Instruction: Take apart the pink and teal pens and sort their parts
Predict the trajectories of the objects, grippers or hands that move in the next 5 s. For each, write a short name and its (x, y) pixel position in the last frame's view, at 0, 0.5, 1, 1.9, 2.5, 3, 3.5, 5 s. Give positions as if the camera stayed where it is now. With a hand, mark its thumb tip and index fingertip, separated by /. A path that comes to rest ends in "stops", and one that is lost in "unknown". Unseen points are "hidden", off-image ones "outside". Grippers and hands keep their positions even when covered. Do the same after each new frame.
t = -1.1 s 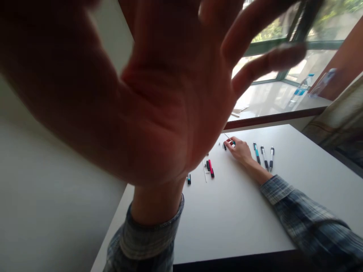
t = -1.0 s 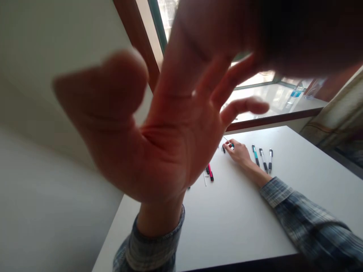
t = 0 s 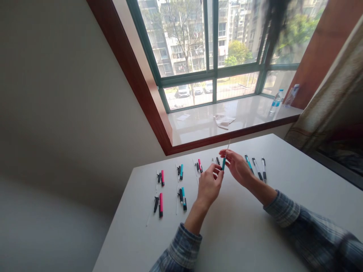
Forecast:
teal pen barrel: (223, 163) (211, 158) (201, 156) (200, 157) (202, 157) (203, 157) (210, 160) (218, 157)
thin pen ink refill: (228, 147) (223, 157) (214, 160) (217, 164) stops
left hand: (224, 170)/(225, 171) (212, 164)/(212, 163) (201, 158)/(200, 158) (201, 159)/(200, 158) (202, 159)/(202, 159) (204, 159)/(203, 159) (207, 160)/(204, 157) (216, 167)/(213, 168)
right hand: (227, 151)/(220, 153) (221, 159)/(222, 154) (215, 171)/(213, 172) (217, 174)/(213, 176) (217, 169)/(215, 172) (214, 164)/(214, 163) (215, 164)/(212, 160) (226, 152)/(222, 151)

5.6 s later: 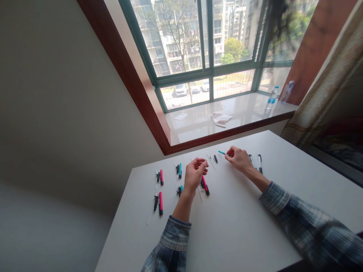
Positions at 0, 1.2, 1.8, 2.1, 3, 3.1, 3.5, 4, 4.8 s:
teal pen barrel: (223, 153) (217, 159) (219, 162) stops
black pen grip section: (249, 168) (249, 168) (249, 168) (249, 168) (249, 168) (249, 168) (249, 168) (249, 168) (231, 171)
left hand: (208, 161)/(207, 163) (210, 162)/(208, 162) (211, 164)/(209, 164) (214, 166)/(213, 167) (193, 159)/(192, 156) (194, 160)/(192, 156) (195, 160)/(194, 157) (196, 160)/(196, 157) (214, 172)/(217, 171)
right hand: (226, 156)/(228, 156) (220, 166)/(223, 166) (216, 160)/(217, 162) (211, 165)/(211, 166) (218, 161)/(216, 163) (218, 161)/(216, 164) (218, 163)/(215, 166) (218, 162)/(215, 165) (243, 161)/(240, 154)

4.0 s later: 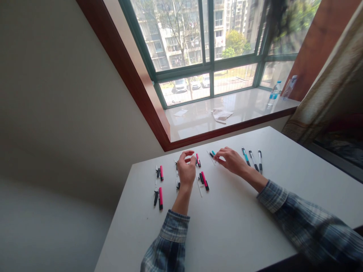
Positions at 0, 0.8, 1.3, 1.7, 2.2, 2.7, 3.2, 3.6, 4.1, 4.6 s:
teal pen with black clip: (246, 157) (241, 158) (225, 166) (215, 175) (217, 185) (215, 181) (215, 181) (215, 180) (215, 181) (222, 173)
black pen grip section: (248, 163) (230, 167) (217, 169) (206, 169) (209, 174) (209, 174) (209, 174) (209, 172) (208, 175) (215, 165)
left hand: (194, 156)/(194, 153) (212, 168)/(215, 167) (221, 177)/(216, 167) (202, 165)/(202, 167) (205, 166)/(213, 165) (206, 166)/(212, 169) (207, 167)/(206, 169) (206, 166)/(210, 163) (206, 166)/(203, 171) (202, 164)/(201, 161)
right hand: (216, 159)/(214, 161) (242, 158)/(239, 150) (225, 158)/(227, 158) (218, 173)/(220, 173) (216, 181)/(211, 186) (213, 178)/(213, 185) (214, 180)/(212, 184) (213, 178)/(213, 184) (212, 180)/(212, 184) (212, 177)/(212, 179)

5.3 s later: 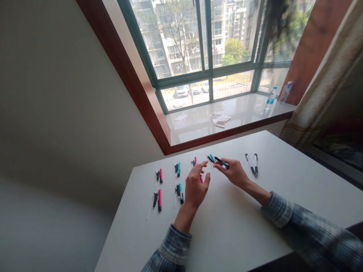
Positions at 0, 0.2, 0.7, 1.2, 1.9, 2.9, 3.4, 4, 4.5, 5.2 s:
teal pen with black clip: (223, 163) (221, 165) (218, 170) (214, 175) (213, 182) (213, 181) (211, 177) (213, 176) (215, 178) (215, 179)
black pen grip section: (218, 159) (215, 163) (211, 169) (207, 167) (207, 173) (206, 172) (201, 169) (205, 169) (205, 165) (196, 162)
left hand: (208, 173)/(209, 162) (208, 173)/(210, 163) (208, 173)/(210, 163) (205, 167)/(207, 161) (207, 170)/(212, 170) (206, 167)/(205, 158) (207, 168)/(204, 171) (206, 167)/(206, 165) (208, 168)/(208, 163) (197, 163)/(198, 161)
right hand: (215, 165)/(215, 166) (218, 167)/(217, 168) (217, 171)/(214, 170) (212, 169)/(208, 176) (213, 177)/(212, 186) (209, 178)/(206, 177) (208, 179)/(204, 176) (209, 175)/(206, 173) (210, 174)/(206, 175) (209, 177)/(205, 175)

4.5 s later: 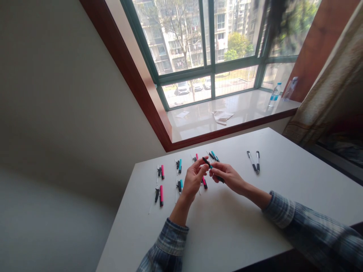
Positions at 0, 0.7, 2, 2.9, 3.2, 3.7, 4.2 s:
teal pen with black clip: (216, 175) (216, 175) (219, 177) (223, 166) (225, 155) (226, 165) (227, 169)
black pen grip section: (206, 162) (197, 159) (205, 166) (193, 160) stops
left hand: (209, 164)/(209, 159) (198, 160)/(199, 157) (212, 167)/(212, 167) (197, 160)/(197, 161) (198, 161)/(198, 162) stops
right hand: (211, 170)/(207, 171) (210, 173)/(206, 172) (211, 168)/(210, 175) (221, 159)/(213, 161) (224, 154)/(222, 150) (230, 168)/(226, 167) (228, 170)/(224, 165)

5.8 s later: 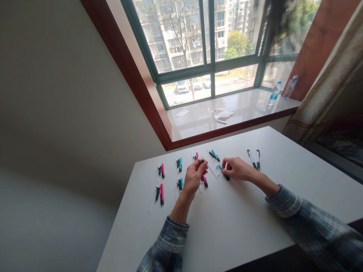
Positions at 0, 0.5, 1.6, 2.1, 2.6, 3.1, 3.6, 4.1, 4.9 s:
black pen grip section: (202, 161) (205, 162) (213, 170) (212, 169) (211, 168) (208, 166) (208, 165) (207, 165) (210, 168)
thin pen ink refill: (212, 170) (213, 173) (216, 180) (214, 180) (215, 178) (212, 175) (216, 173) (221, 170) (220, 171)
left hand: (208, 162)/(208, 164) (211, 164)/(211, 168) (219, 171)/(219, 178) (218, 170)/(215, 178) (218, 169)/(215, 177) (214, 166)/(212, 173) (213, 165)/(213, 168) (213, 166)/(209, 163) (215, 170)/(216, 168)
right hand: (223, 172)/(224, 171) (219, 167)/(223, 168) (216, 171)/(216, 172) (223, 158)/(225, 158) (221, 167)/(219, 164) (217, 168)/(219, 169) (214, 171)/(217, 170) (224, 168)/(222, 168) (225, 167)/(224, 168)

